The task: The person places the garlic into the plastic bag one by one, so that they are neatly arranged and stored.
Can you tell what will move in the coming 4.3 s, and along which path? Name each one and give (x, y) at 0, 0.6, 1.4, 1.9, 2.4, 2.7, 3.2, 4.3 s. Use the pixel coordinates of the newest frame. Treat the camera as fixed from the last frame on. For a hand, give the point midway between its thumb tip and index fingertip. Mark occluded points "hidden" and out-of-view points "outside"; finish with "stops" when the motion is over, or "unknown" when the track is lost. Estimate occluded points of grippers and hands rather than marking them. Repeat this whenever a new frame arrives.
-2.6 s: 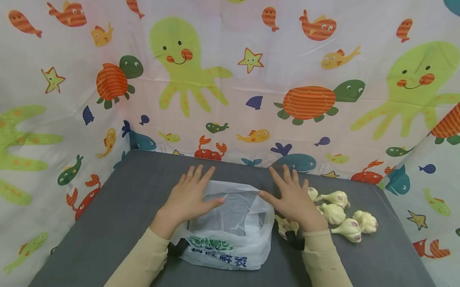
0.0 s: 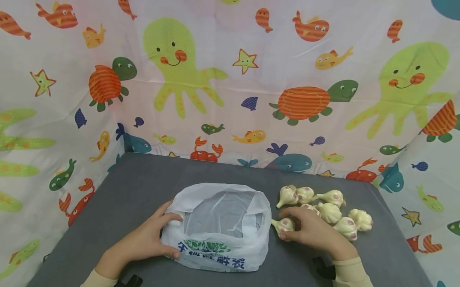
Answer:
white garlic bulb: (285, 228) (286, 226) (289, 217) (288, 213) (284, 211) (278, 208) (267, 203) (239, 199)
left hand: (185, 236) (186, 231) (188, 228) stops
right hand: (279, 225) (281, 224) (284, 216) (285, 212) (282, 210) (276, 208) (264, 203) (237, 198)

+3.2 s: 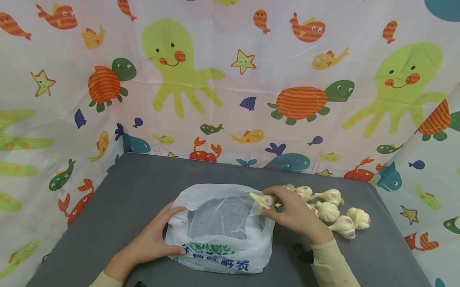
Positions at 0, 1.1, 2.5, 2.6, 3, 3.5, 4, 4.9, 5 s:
white garlic bulb: (265, 202) (238, 198) (216, 199) (215, 199) (213, 200) stops
right hand: (263, 202) (236, 198) (214, 199) (213, 199) (212, 200) stops

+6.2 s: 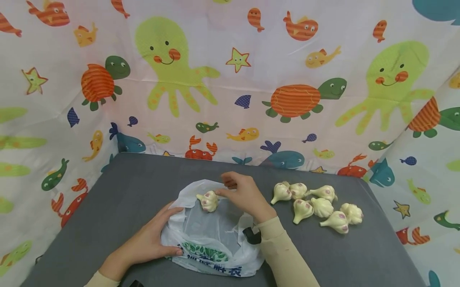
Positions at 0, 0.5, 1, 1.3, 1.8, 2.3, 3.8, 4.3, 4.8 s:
right hand: (220, 184) (235, 176) (247, 174) (253, 175) (265, 177) (272, 178) (271, 189) stops

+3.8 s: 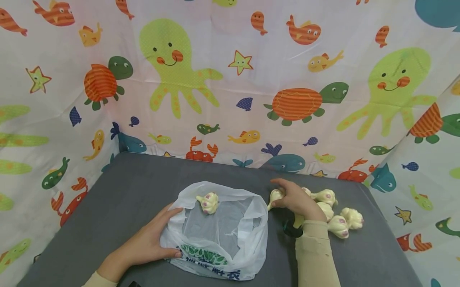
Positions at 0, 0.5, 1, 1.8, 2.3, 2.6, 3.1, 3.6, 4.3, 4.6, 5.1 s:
white garlic bulb: (277, 197) (277, 197) (277, 196) (278, 191) (277, 188) (276, 186) (275, 183) (270, 181) (265, 181) (261, 181) (256, 183)
right hand: (271, 191) (272, 194) (272, 192) (274, 187) (274, 184) (274, 182) (272, 179) (267, 178) (262, 178) (258, 179) (253, 180)

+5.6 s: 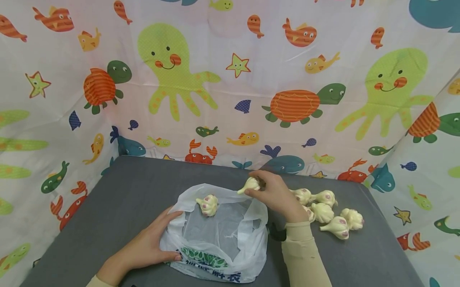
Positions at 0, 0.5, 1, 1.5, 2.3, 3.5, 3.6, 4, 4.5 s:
white garlic bulb: (252, 185) (245, 188) (238, 191) (232, 194) (227, 197) (216, 205) (216, 205) (214, 206) (212, 208)
right hand: (248, 183) (241, 186) (234, 189) (228, 193) (223, 196) (214, 204) (213, 204) (211, 206) (209, 207)

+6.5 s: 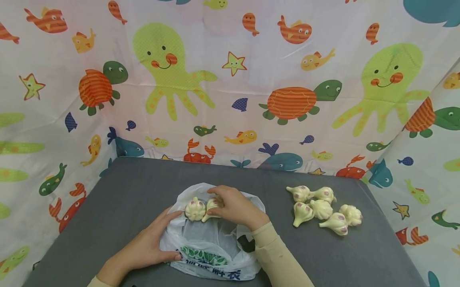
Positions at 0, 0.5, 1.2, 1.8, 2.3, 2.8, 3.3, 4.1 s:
right hand: (209, 201) (212, 198) (217, 193) (236, 183) (250, 176) (261, 174) (271, 172) (282, 172)

